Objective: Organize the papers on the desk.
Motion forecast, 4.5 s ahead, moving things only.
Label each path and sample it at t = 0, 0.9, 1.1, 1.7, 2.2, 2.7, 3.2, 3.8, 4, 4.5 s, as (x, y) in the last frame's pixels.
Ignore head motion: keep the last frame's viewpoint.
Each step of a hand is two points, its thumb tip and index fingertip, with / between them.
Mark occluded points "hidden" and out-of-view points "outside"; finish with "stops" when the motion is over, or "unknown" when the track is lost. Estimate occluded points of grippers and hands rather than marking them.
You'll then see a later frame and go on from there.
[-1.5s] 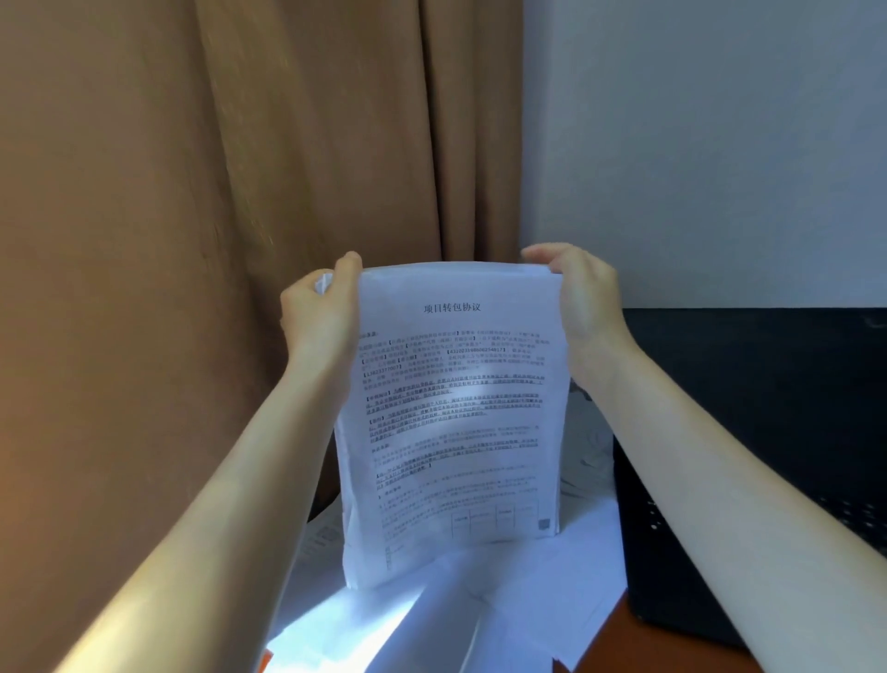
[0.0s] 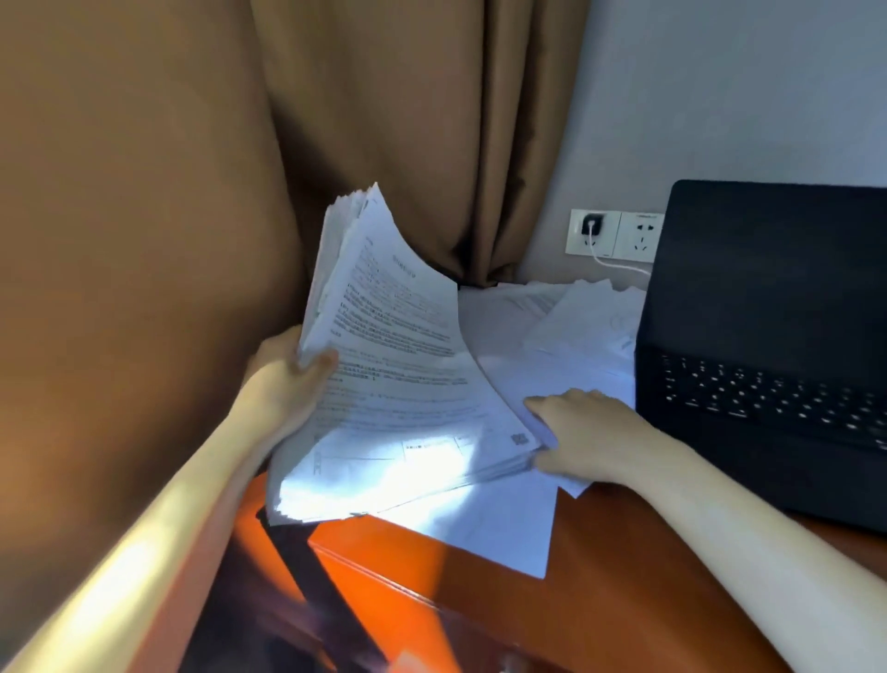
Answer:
thick stack of papers: (388, 389) (370, 452) (364, 434) (433, 420) (390, 454) (378, 454) (359, 451) (363, 454) (357, 455) (356, 454)
loose blank white sheets: (534, 375) (528, 423) (506, 361) (439, 324) (473, 396) (475, 410) (485, 430) (494, 402) (506, 420) (491, 448)
left hand: (332, 345)/(342, 333) (291, 426)/(289, 420) (279, 403)/(279, 398) (365, 344)/(370, 363) (375, 357)/(373, 335) (367, 345)/(374, 330) (373, 351)/(381, 345) (371, 357)/(374, 350) (360, 353)/(370, 351) (387, 350)/(377, 351)
right hand: (533, 451)/(553, 436) (507, 396)/(522, 398) (547, 349)/(551, 363) (493, 343)/(530, 370) (532, 368)/(552, 338) (508, 351)/(525, 342) (503, 356)/(522, 342) (582, 321)/(576, 335) (570, 340)/(569, 352) (546, 360)/(550, 365)

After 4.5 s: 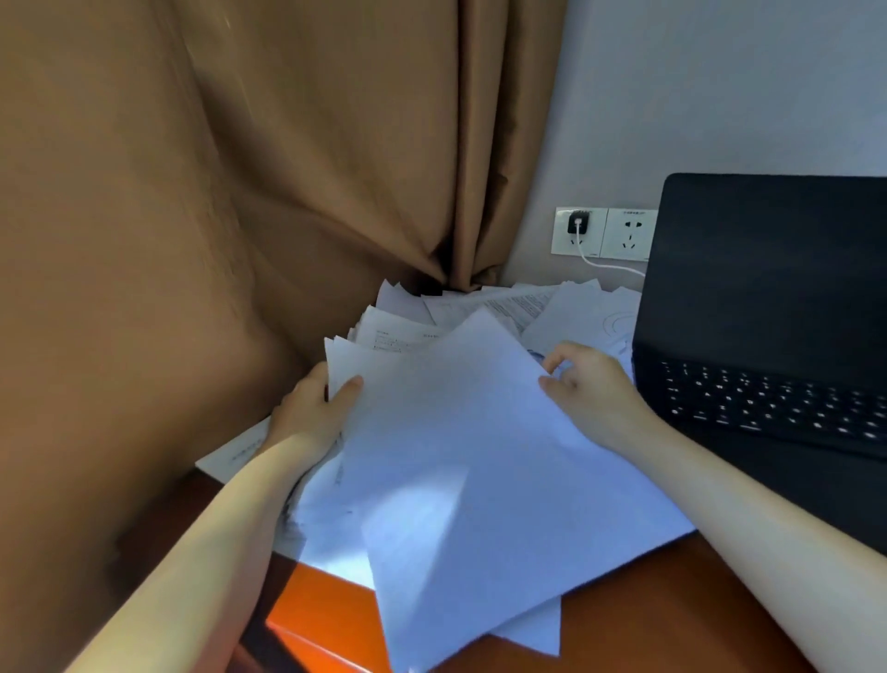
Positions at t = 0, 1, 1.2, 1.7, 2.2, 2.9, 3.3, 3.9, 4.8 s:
thick stack of papers: (333, 493) (437, 420) (413, 423) (353, 421) (382, 460) (402, 500) (410, 487) (408, 474) (319, 428)
loose blank white sheets: (485, 479) (437, 413) hidden hidden hidden hidden hidden hidden hidden
printed document: hidden (595, 432) (595, 432) (559, 418) (525, 303) (492, 380) (441, 427) (408, 453) hidden
left hand: (364, 372)/(353, 372) (374, 374)/(377, 350) (341, 379)/(343, 352) (267, 392)/(268, 364) (291, 408)/(285, 396) (302, 424)/(302, 423) (302, 405)/(302, 418) (323, 409)/(312, 419) (231, 389)/(226, 368)
right hand: (541, 376)/(546, 381) (514, 388)/(517, 366) (527, 409)/(512, 393) (559, 443)/(567, 450) (606, 357)/(602, 379) (594, 396)/(576, 374) (545, 438)/(531, 419) (534, 447)/(535, 464) (479, 518)/(522, 472)

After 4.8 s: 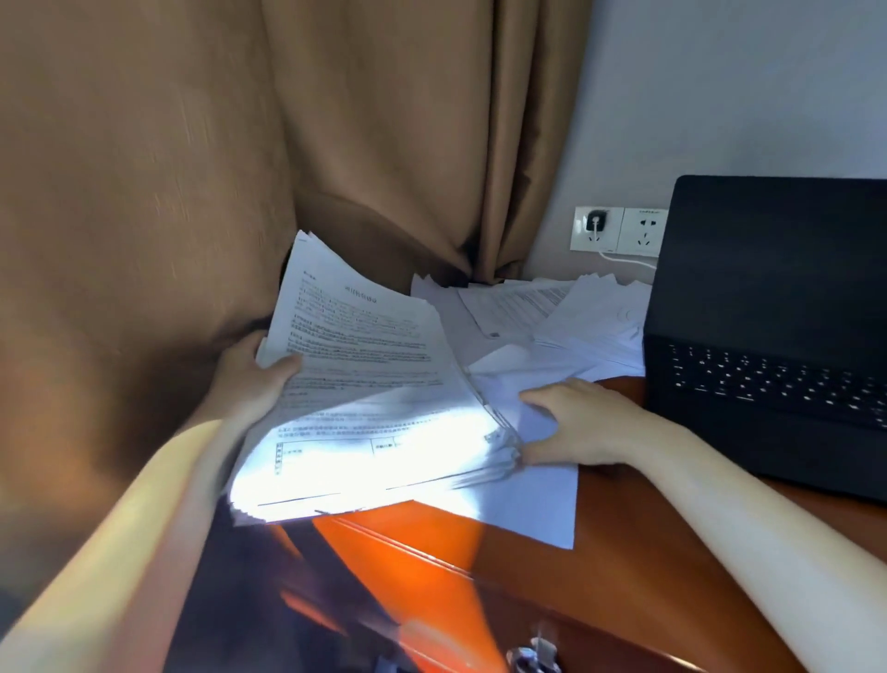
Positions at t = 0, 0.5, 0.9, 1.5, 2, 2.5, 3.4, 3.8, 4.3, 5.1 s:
thick stack of papers: (367, 389) (380, 403) (380, 403) (374, 410) (372, 453) (368, 443) (349, 415) (425, 444) (438, 391) (509, 267)
bunch of white sheets: (520, 377) (502, 360) (502, 358) (476, 290) (425, 390) (423, 389) (452, 399) (430, 437) (436, 389) hidden
left hand: (299, 351)/(293, 336) (306, 369)/(301, 357) (304, 367)/(303, 354) (304, 372)/(304, 363) (295, 357)/(306, 378) (322, 385)/(308, 371) (313, 379)/(313, 370) (341, 345)/(340, 359) (355, 340)/(359, 309) (452, 184)/(405, 150)
right hand: (503, 459)/(539, 428) (543, 393)/(544, 384) (554, 390)/(542, 384) (556, 342)/(534, 313) (542, 430)/(487, 403) (487, 360)/(506, 342) (547, 386)/(520, 355) (511, 404)/(501, 363) (510, 350)/(505, 350) (582, 236)/(605, 170)

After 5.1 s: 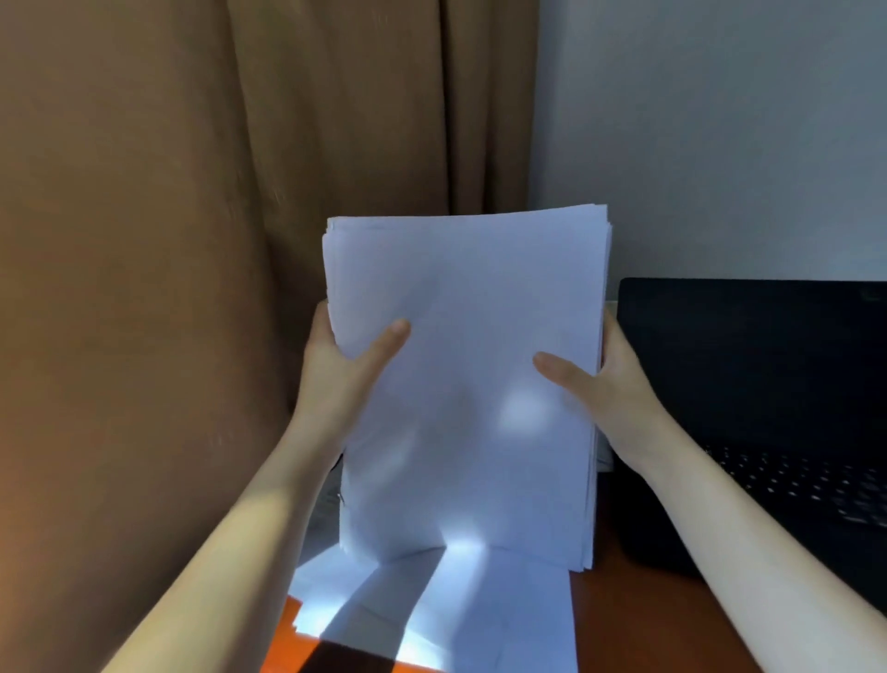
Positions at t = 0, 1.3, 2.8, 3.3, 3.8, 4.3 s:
thick stack of papers: (467, 389) (398, 479) (426, 459) (486, 457) (534, 451) (533, 481)
blank white sheets: (485, 611) outside outside (687, 535) (700, 495) (809, 422)
left hand: (407, 323)/(368, 283) (340, 462)/(342, 451) (351, 470)/(335, 490) (413, 456)/(407, 449) (467, 440)/(469, 444) (467, 449)/(467, 458)
right hand: (531, 359)/(548, 296) (540, 497)/(545, 461) (631, 530)/(613, 527) (743, 486)/(759, 459) (727, 467)/(708, 460) (856, 458)/(860, 440)

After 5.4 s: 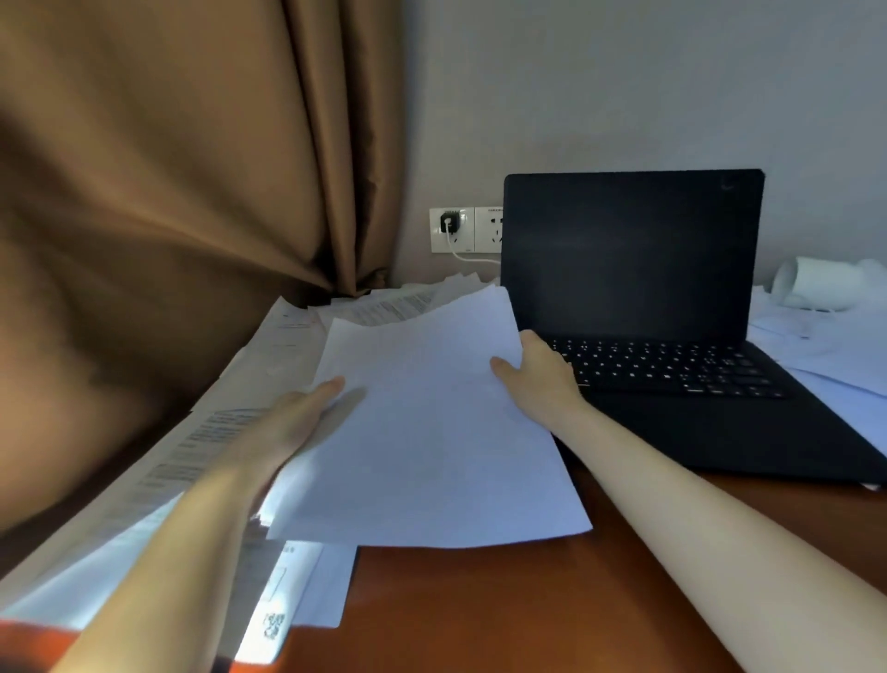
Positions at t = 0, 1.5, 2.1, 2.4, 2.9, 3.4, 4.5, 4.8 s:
thick stack of papers: (409, 437) (251, 361) (252, 367) (248, 366) (284, 384) (318, 431) (406, 484) (399, 471)
printed contract pages: (284, 590) (284, 590) (252, 512) (251, 514) (295, 539) (472, 573) (704, 533) (701, 410)
left hand: (346, 370)/(344, 405) (165, 377)/(169, 374) (159, 382)/(166, 379) (153, 381)/(166, 382) (184, 390)/(186, 388) (227, 416)/(226, 415) (335, 445)/(335, 437) (333, 443)/(324, 430)
right hand: (495, 356)/(505, 352) (328, 538)/(321, 489) (321, 466)/(347, 387) (356, 439)/(364, 416) (362, 469)/(356, 448) (508, 468)/(507, 475) (731, 469)/(717, 456) (789, 418)/(777, 406)

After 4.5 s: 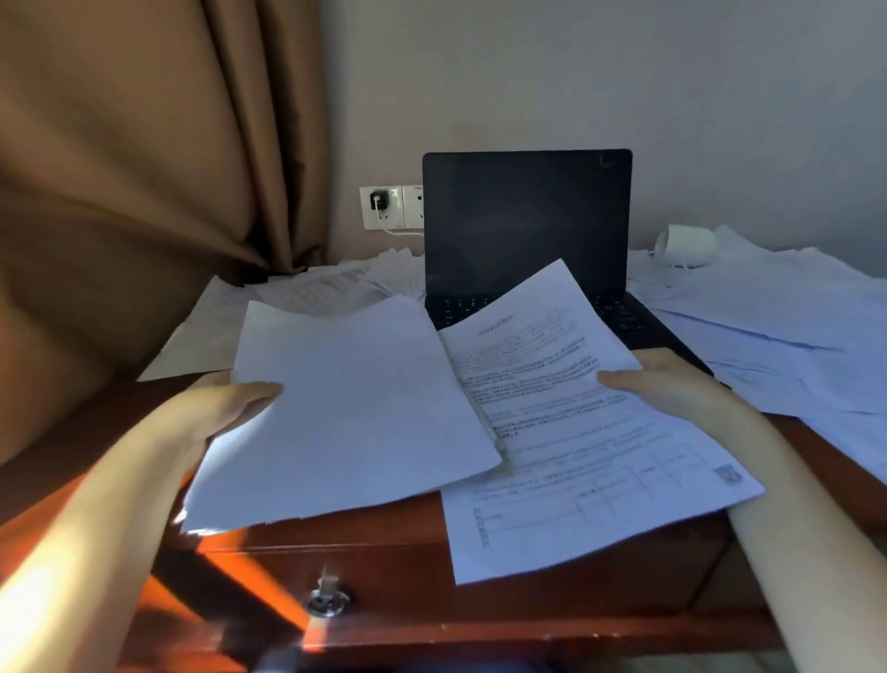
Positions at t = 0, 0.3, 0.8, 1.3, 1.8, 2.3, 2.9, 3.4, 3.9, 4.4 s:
thick stack of papers: (346, 416) (339, 406) (333, 414) (335, 424) (325, 367) (257, 247) (260, 254) stops
printed contract pages: (575, 423) (574, 334) (539, 272) (347, 396) (325, 367) hidden hidden hidden hidden hidden
left hand: (281, 385)/(281, 382) (279, 383)/(270, 377) (273, 381)/(266, 378) (262, 346)/(269, 365) (241, 336)/(240, 306) (142, 169)/(111, 128) (107, 63)/(106, 61) (126, 99)/(128, 99) (129, 114)/(128, 114) (140, 134)/(136, 127)
right hand: (595, 377)/(587, 369) (633, 335)/(630, 330) (579, 296)/(576, 287) (408, 353)/(399, 345) (387, 308)/(391, 301) (327, 216)/(346, 159) (323, 26)/(370, 67) (356, 38)/(342, 50) (348, 33)/(344, 44) (342, 15)/(352, 36)

